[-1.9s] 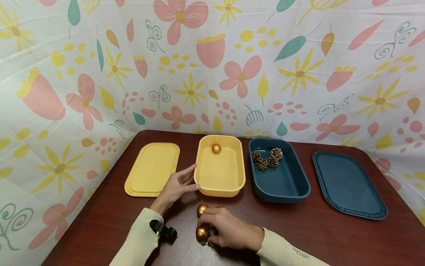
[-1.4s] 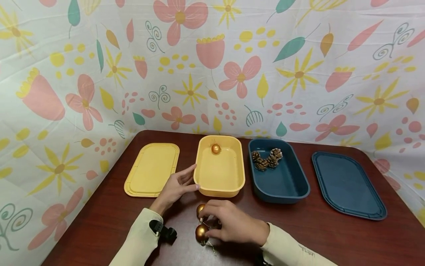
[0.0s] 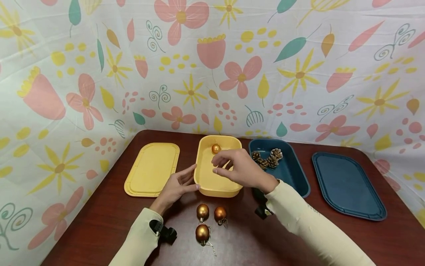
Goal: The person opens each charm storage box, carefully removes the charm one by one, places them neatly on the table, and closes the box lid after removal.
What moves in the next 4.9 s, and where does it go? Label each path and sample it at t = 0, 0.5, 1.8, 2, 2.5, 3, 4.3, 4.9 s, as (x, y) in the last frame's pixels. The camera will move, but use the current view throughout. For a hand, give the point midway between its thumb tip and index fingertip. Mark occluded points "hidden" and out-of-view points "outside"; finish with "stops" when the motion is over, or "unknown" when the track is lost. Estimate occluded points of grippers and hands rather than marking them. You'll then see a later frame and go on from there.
right hand: (219, 170) (222, 155) (223, 141) (223, 141) (223, 144) (222, 146) (221, 149) (220, 146)

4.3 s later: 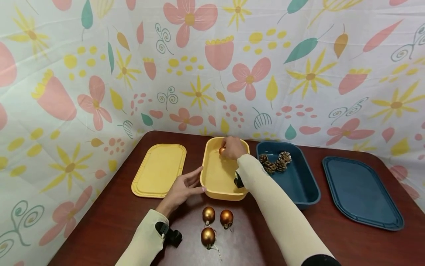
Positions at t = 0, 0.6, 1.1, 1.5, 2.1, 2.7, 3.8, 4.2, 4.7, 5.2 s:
copper-gold ball ornament: (222, 151) (221, 149) (221, 150) (223, 153) (226, 156) (228, 159) (236, 171) (236, 176) (237, 186) (237, 198)
right hand: (228, 152) (227, 148) (225, 151) (227, 155) (230, 157) (232, 162) (240, 173) (240, 178) (242, 187) (243, 198)

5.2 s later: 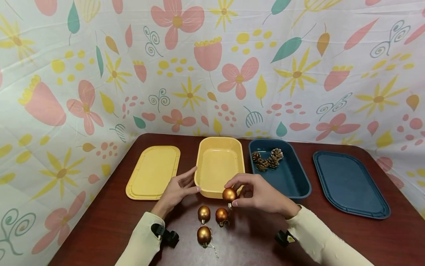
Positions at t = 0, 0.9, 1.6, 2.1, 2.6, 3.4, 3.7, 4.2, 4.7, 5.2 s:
copper-gold ball ornament: (229, 195) (227, 217) (225, 234) (224, 236) (224, 236) (223, 238) (224, 237) (225, 238) (230, 240) (230, 240)
right hand: (235, 195) (233, 219) (230, 235) (230, 237) (230, 236) (230, 237) (231, 236) (233, 235) (240, 221) (254, 204)

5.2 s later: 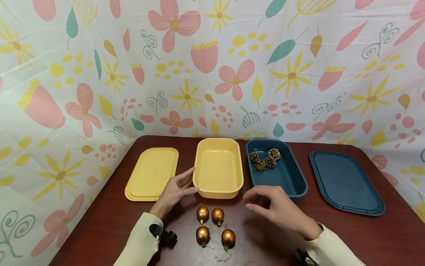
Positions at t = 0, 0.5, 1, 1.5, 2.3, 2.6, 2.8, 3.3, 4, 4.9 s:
left hand: (204, 177) (202, 170) (211, 165) (219, 164) (232, 165) (239, 165) (244, 165) (257, 167) (264, 169) (264, 166)
right hand: (251, 203) (265, 192) (275, 188) (280, 185) (290, 180) (293, 179) (295, 178) (300, 176) (302, 175) (301, 170)

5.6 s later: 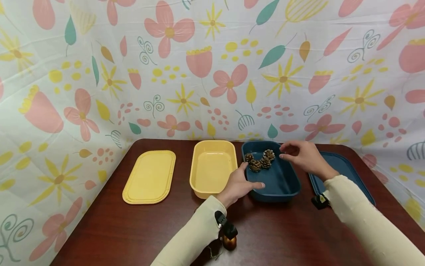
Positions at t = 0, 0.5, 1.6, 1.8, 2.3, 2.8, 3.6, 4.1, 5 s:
right hand: (286, 154) (276, 152) (265, 160) (263, 161) (262, 164) (261, 166) (261, 165) (262, 164) (267, 163)

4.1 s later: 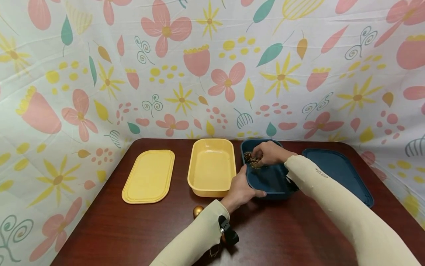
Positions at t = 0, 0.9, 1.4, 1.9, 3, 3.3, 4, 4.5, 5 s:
brown pine cone: (256, 162) (258, 161) (260, 163) (270, 172) (269, 208) (267, 212) (264, 216) stops
right hand: (261, 162) (265, 162) (267, 164) (278, 172) (276, 206) (274, 210) (270, 213) stops

